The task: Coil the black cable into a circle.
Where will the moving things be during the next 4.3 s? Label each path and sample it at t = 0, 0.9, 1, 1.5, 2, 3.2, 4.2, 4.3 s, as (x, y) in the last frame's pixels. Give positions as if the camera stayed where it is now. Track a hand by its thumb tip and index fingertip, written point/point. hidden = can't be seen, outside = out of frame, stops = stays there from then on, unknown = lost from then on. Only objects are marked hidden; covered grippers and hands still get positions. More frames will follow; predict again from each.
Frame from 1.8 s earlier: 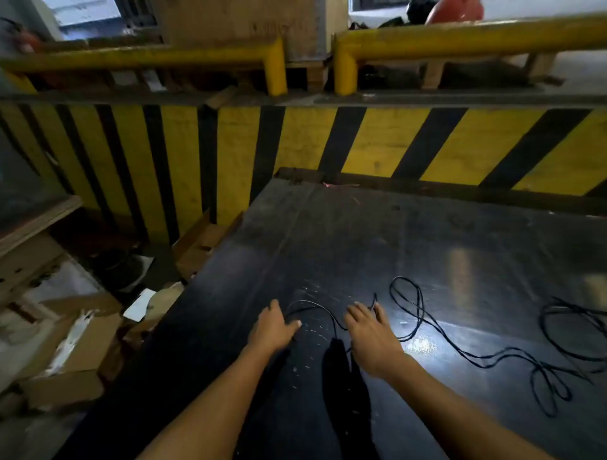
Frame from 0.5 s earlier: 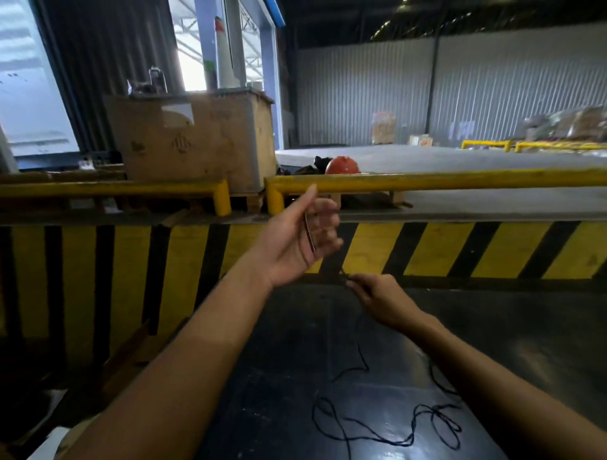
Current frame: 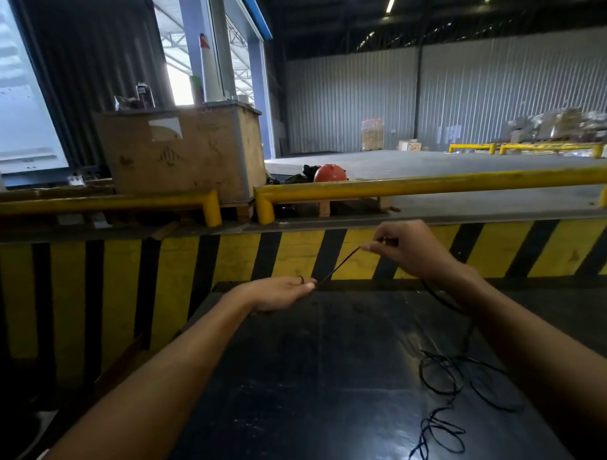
black cable: (441, 365) (443, 363) (445, 363) (420, 363) (324, 263) (328, 295) (318, 292) (310, 308)
left hand: (315, 281)/(317, 280) (320, 288)/(331, 285) (341, 285)/(364, 286) (291, 235)/(296, 226) (327, 219)/(352, 213) (315, 253)/(320, 250) (318, 288)/(320, 305) (329, 285)/(340, 295)
right hand: (364, 244)/(370, 248) (362, 237)/(367, 242) (359, 227)/(362, 234) (361, 306)/(365, 314) (343, 308)/(340, 317) (348, 304)/(357, 311) (377, 238)/(382, 243) (380, 225)/(384, 227)

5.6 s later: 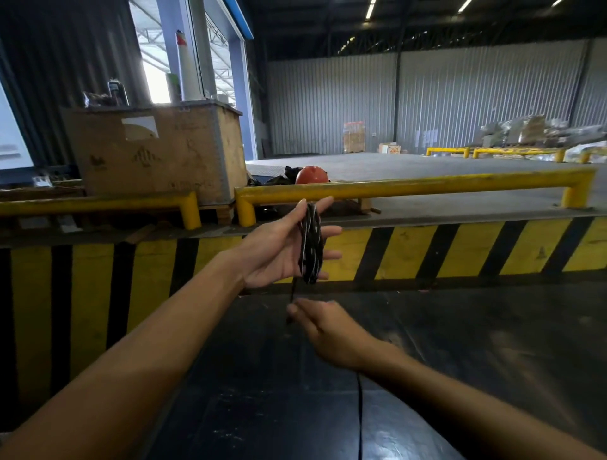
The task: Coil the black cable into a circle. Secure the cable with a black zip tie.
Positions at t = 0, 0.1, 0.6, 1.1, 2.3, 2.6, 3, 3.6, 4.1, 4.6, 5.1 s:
black cable: (310, 245) (303, 252) (286, 289) (288, 242) (301, 313) (318, 292) (303, 303) (325, 429) outside outside outside
left hand: (308, 205)/(335, 201) (309, 217)/(328, 212) (304, 249)/(329, 257) (296, 205)/(311, 205) (324, 280)/(335, 306) (332, 244)/(328, 287) (304, 242)/(302, 282) (350, 360)/(334, 385) (365, 451)/outside outside (319, 445)/(318, 448)
right hand: (287, 307)/(289, 328) (279, 298)/(282, 316) (331, 226)/(334, 237) (296, 324)/(309, 338) (327, 294)/(326, 299) (343, 255)/(327, 269) (327, 281)/(314, 280) (345, 410)/(330, 398) outside outside outside/(351, 442)

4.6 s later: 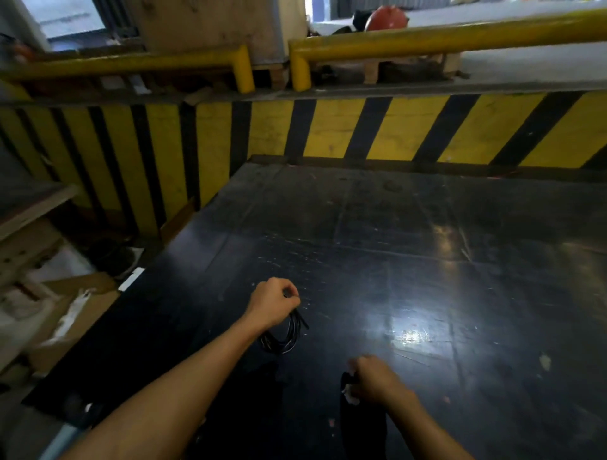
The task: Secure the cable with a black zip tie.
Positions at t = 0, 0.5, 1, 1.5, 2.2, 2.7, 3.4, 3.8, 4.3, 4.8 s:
black cable: (283, 332) (298, 295) (351, 216) (367, 201) (381, 190) (380, 184) (387, 170) (383, 167) (375, 171) (380, 176)
black cable tie: (351, 393) (357, 285) (411, 194) (413, 154) (439, 120) (455, 94) (433, 84) (420, 84) (404, 99) (418, 99)
left hand: (296, 299)/(300, 300) (324, 263)/(323, 266) (399, 176)/(391, 186) (398, 144)/(396, 159) (400, 133)/(407, 146) (385, 123)/(405, 106) (384, 109)/(406, 112) (375, 105)/(394, 105) (371, 108)/(385, 110) (377, 113)/(393, 115)
right hand: (350, 385)/(351, 375) (356, 282)/(353, 265) (404, 191)/(396, 169) (391, 171)/(400, 171) (444, 128)/(433, 136) (454, 106)/(448, 108) (423, 105)/(414, 117) (381, 157)/(413, 85) (378, 176)/(381, 135) (389, 150)/(387, 140)

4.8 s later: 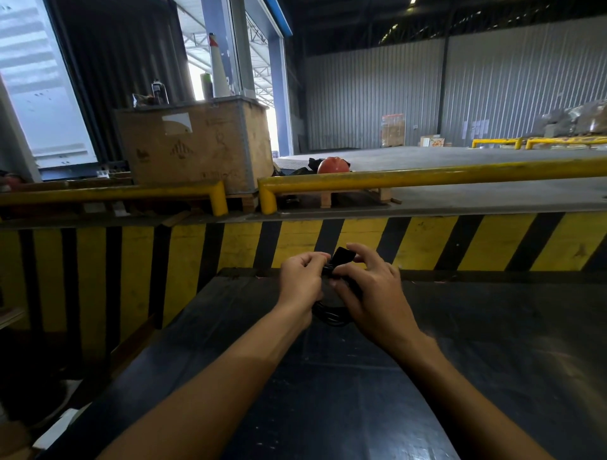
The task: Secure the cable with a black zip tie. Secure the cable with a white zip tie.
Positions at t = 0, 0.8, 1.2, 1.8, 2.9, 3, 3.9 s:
black cable: (330, 304) (334, 355) (334, 391) (307, 457) (305, 450) (304, 440) (284, 390)
black cable tie: (340, 259) (333, 325) (331, 362) (326, 446) outside (320, 447) (291, 411)
white cable tie: hidden hidden hidden outside (328, 409) (322, 397) (296, 370)
left hand: (322, 254)/(334, 256) (326, 306)/(338, 319) (321, 343)/(329, 357) outside/(305, 449) (325, 437)/(329, 435) (327, 426)/(332, 427) (301, 364)/(298, 378)
right hand: (333, 284)/(331, 276) (339, 331)/(332, 313) (333, 373)/(330, 359) (347, 443)/(355, 432) (337, 409)/(339, 415) (330, 398)/(338, 395) (304, 369)/(309, 367)

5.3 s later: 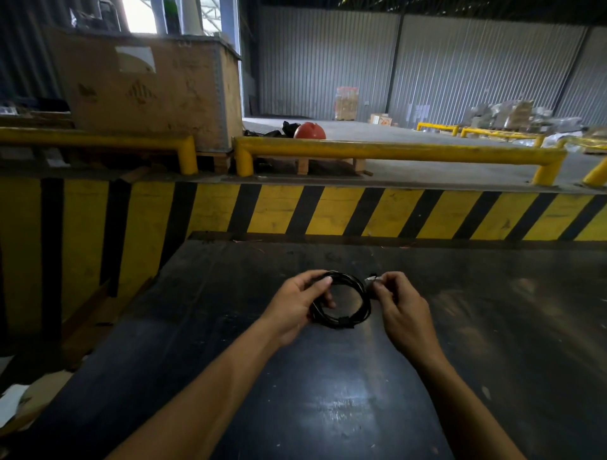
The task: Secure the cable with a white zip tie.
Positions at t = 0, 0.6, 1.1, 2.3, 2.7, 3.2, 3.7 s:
black cable: (340, 300) (341, 307) (353, 321) (356, 341) (360, 336) (358, 366) (349, 402)
black cable tie: (347, 322) (348, 328) (360, 343) (339, 355) (348, 339) (347, 365) (338, 398)
white cable tie: (372, 281) (359, 300) (353, 297) (380, 321) (387, 323) (382, 358) (367, 399)
left hand: (330, 282)/(338, 276) (331, 285)/(338, 282) (344, 296)/(354, 294) (345, 359)/(347, 318) (355, 343)/(351, 321) (355, 368)/(350, 360) (341, 403)/(335, 393)
right hand: (374, 281)/(372, 285) (362, 296)/(359, 301) (360, 299)/(360, 295) (383, 318)/(386, 310) (377, 325)/(376, 320) (372, 359)/(379, 353) (364, 405)/(363, 394)

